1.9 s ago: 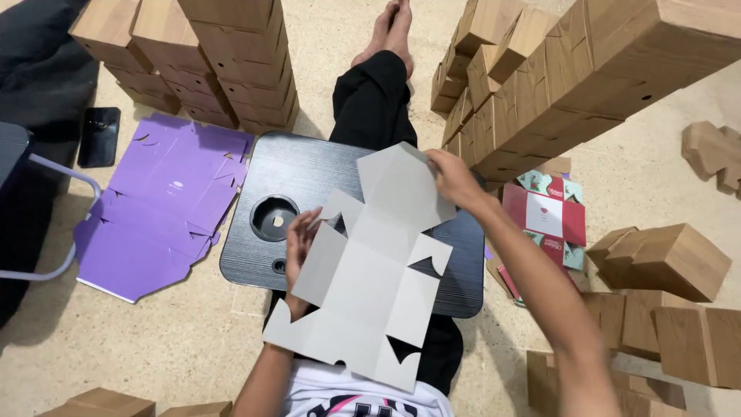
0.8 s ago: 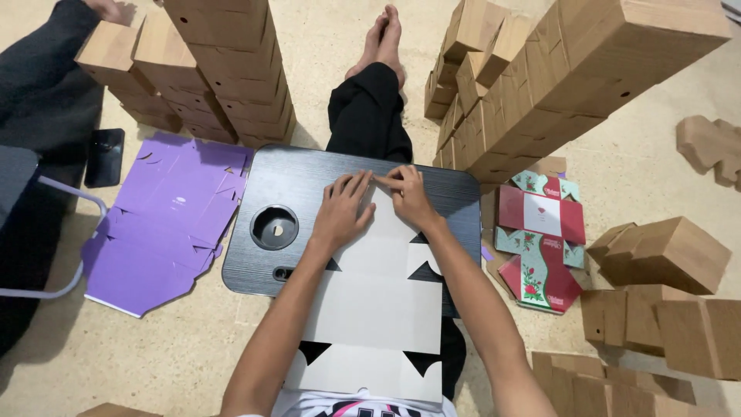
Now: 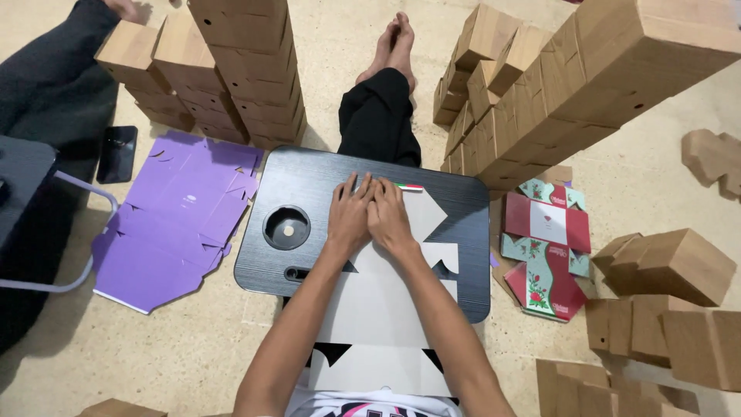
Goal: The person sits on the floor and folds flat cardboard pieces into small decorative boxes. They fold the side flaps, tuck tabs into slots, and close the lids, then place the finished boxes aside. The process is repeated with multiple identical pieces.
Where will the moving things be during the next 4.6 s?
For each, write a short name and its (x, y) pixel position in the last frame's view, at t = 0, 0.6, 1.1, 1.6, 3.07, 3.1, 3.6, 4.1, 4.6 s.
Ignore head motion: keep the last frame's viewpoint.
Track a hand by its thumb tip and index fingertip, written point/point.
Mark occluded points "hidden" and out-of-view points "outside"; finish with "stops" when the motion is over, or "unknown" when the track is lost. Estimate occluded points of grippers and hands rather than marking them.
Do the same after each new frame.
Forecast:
left hand: (380, 207)/(378, 182) (388, 205)/(376, 184) (394, 218)/(397, 196) (401, 220)/(402, 190) (400, 211)/(397, 193) (399, 208)/(393, 189) (357, 185)/(366, 174) (369, 205)/(373, 182) (376, 207)/(370, 187)
right hand: (371, 202)/(373, 183) (399, 201)/(397, 189) (430, 215)/(429, 196) (423, 214)/(436, 205) (383, 231)/(403, 208) (383, 231)/(402, 208) stops

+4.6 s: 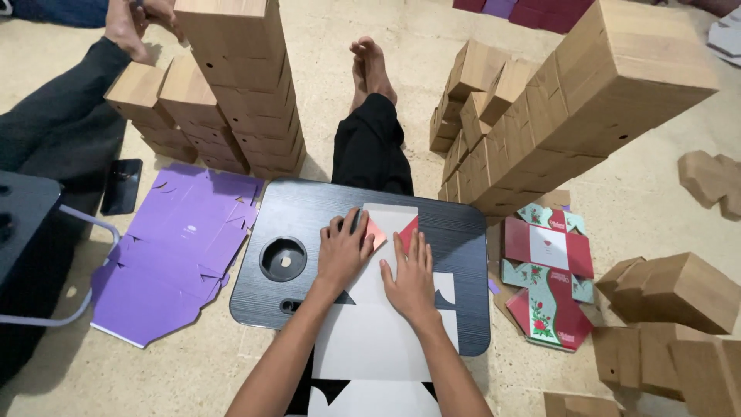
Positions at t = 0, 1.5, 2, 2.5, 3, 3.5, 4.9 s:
left hand: (373, 235)/(367, 215) (373, 248)/(346, 208) (369, 228)/(365, 210) (364, 256)/(377, 252) (354, 276)/(368, 269) (350, 276)/(365, 262) (386, 278)/(391, 247)
right hand: (380, 260)/(394, 235) (412, 254)/(417, 234) (437, 240)/(446, 226) (461, 277)/(446, 272) (396, 293)/(396, 264) (394, 290)/(393, 262) (410, 289)/(404, 261)

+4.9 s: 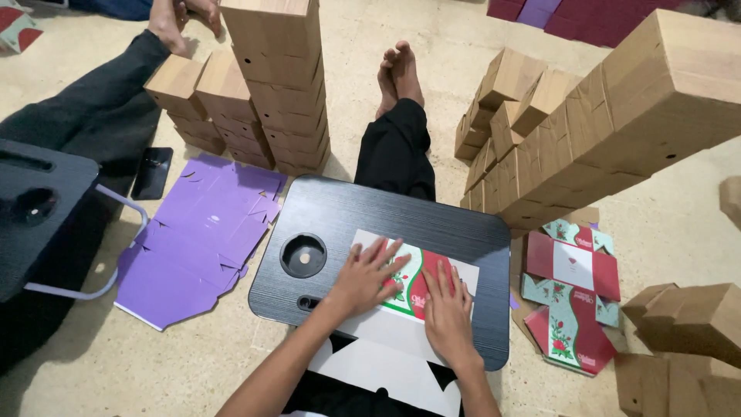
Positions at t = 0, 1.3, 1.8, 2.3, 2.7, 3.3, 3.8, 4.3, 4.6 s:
cardboard box blank, white inside with red and green floral print: (399, 316) (401, 319) (404, 318) (409, 318) (403, 292) (406, 290) stops
left hand: (405, 284)/(412, 253) (422, 325)/(424, 287) (412, 324)/(426, 288) (413, 301)/(424, 283) (386, 207)/(409, 188) (422, 281)/(420, 239) (422, 275)/(419, 237) stops
right hand: (428, 297)/(424, 268) (431, 294)/(426, 273) (441, 289)/(448, 264) (473, 285)/(471, 269) (452, 284)/(461, 259) (461, 288)/(480, 267) (473, 291)/(485, 274) stops

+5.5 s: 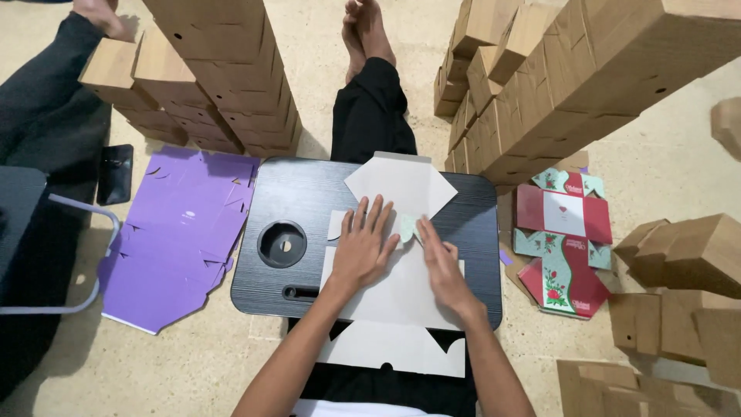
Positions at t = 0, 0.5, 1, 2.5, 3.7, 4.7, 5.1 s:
cardboard box blank, white inside with red and green floral print: (394, 264) (395, 262) (394, 261) (392, 243) (397, 240) (401, 235) (402, 235)
left hand: (399, 235)/(394, 207) (403, 245)/(408, 224) (410, 266)/(425, 248) (409, 237)/(419, 213) (376, 248)/(387, 238) (422, 321)/(419, 312) (430, 326)/(422, 307)
right hand: (426, 245)/(423, 217) (422, 288)/(428, 255) (445, 303)/(464, 273) (398, 263)/(402, 244) (424, 258)/(406, 232) (404, 254)/(412, 220) (431, 255)/(441, 217)

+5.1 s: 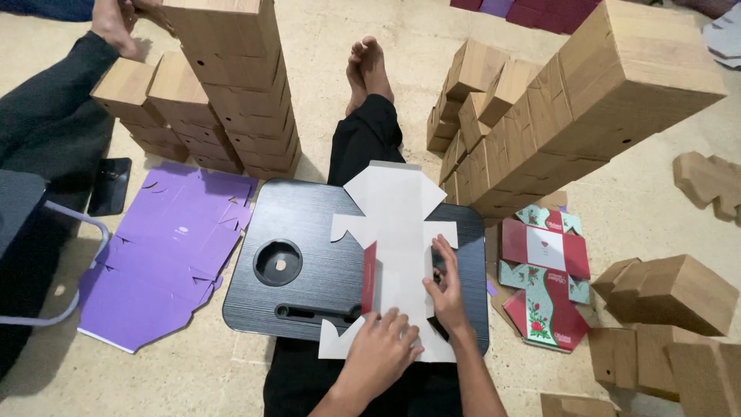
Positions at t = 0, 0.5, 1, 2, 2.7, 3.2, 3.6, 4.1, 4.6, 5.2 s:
cardboard box blank, white inside with red and green floral print: (396, 257) (382, 251) (383, 249) (380, 239) stops
left hand: (419, 349)/(412, 330) (389, 327)/(365, 285) (399, 350)/(365, 286) (376, 295)/(387, 264) (381, 295)/(381, 263) (383, 296)/(383, 266) (384, 296)/(383, 266) (383, 297)/(382, 266) (384, 296)/(382, 265) (387, 296)/(389, 264)
right hand: (423, 277)/(434, 242) (401, 336)/(397, 298) (411, 337)/(392, 313) (372, 312)/(378, 273) (375, 308)/(379, 273) (374, 308)/(378, 274) (374, 309)/(378, 274) (374, 310)/(377, 275) (401, 307)/(390, 297) (517, 309)/(514, 301)

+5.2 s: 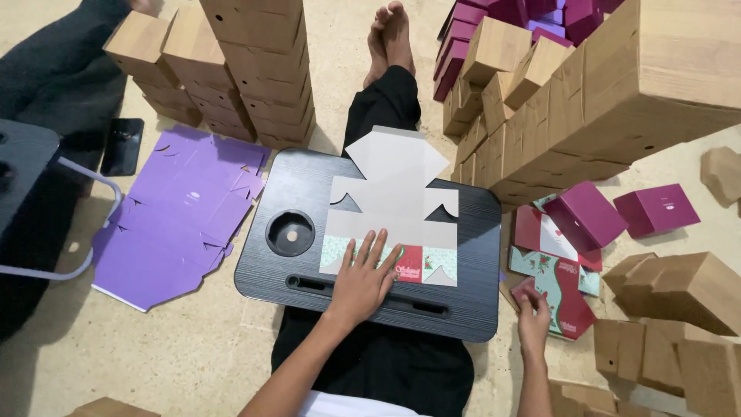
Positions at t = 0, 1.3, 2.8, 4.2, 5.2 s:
cardboard box blank, white inside with red and green floral print: (393, 217) (374, 249) (405, 255) (416, 249) (415, 248)
left hand: (398, 275)/(402, 243) (294, 281)/(307, 290) (371, 291)/(374, 286) (387, 282)/(387, 280) (390, 280)/(383, 279)
right hand: (526, 296)/(523, 288) (437, 289)/(435, 260) (434, 308)/(438, 291) (419, 279)/(403, 259) (402, 283)/(390, 278)

